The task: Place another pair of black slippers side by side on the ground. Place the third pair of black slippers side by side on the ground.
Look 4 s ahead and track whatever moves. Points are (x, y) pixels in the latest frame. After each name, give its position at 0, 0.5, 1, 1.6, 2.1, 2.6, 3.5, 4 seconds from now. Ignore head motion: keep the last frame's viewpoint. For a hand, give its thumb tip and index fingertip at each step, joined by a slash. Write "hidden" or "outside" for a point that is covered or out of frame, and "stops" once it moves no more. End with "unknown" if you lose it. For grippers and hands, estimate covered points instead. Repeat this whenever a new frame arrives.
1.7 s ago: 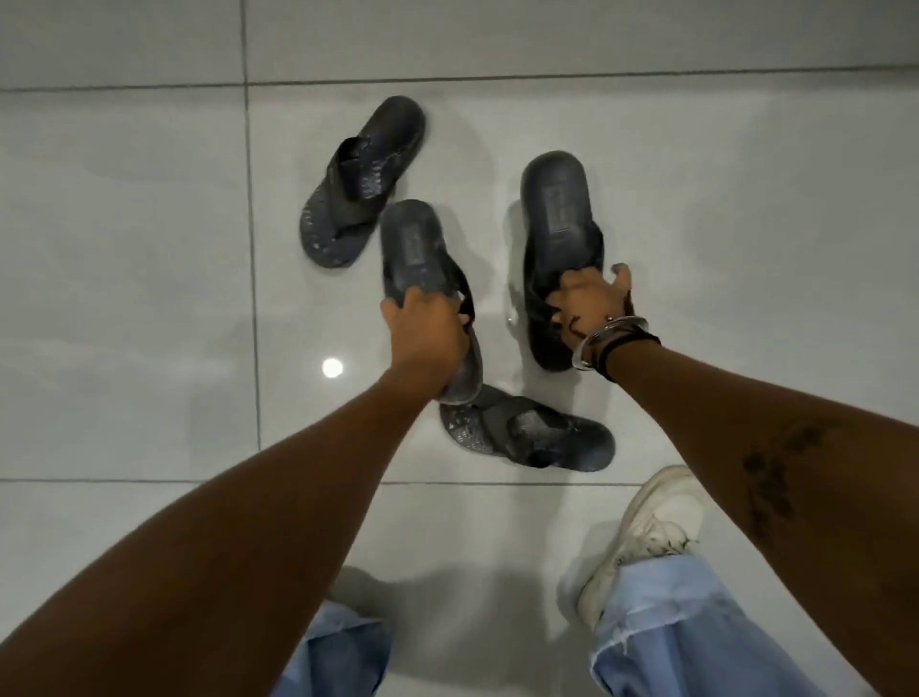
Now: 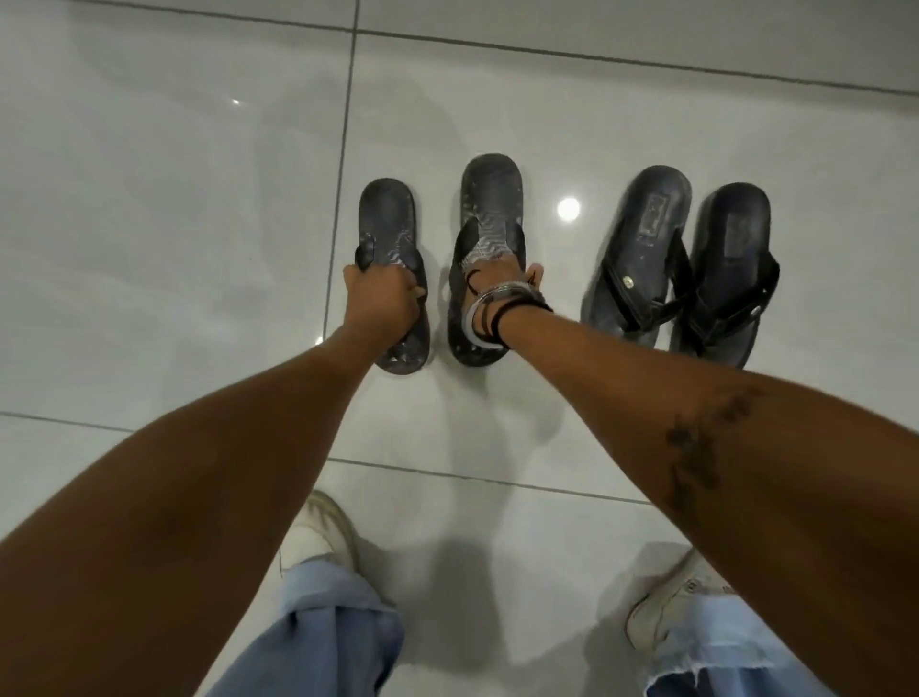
black patterned flip-flop: (391, 276) (406, 282) (401, 269) (381, 286) (374, 241) (311, 112) (318, 120) (318, 120)
black patterned flip-flop: hidden (472, 284) (475, 284) (456, 293) (442, 263) (376, 122) (384, 127) (384, 127)
black flip-flop with heel logo: (725, 283) (725, 283) (725, 283) (725, 283) (725, 283) (725, 283) (725, 283) (746, 283)
left hand: (409, 287)/(398, 296) (441, 270)/(426, 297) (442, 272)/(441, 273) (425, 278)/(411, 288) (412, 254)/(405, 249) (335, 108)/(323, 105) (508, 122)/(483, 92) (587, 241)/(560, 209)

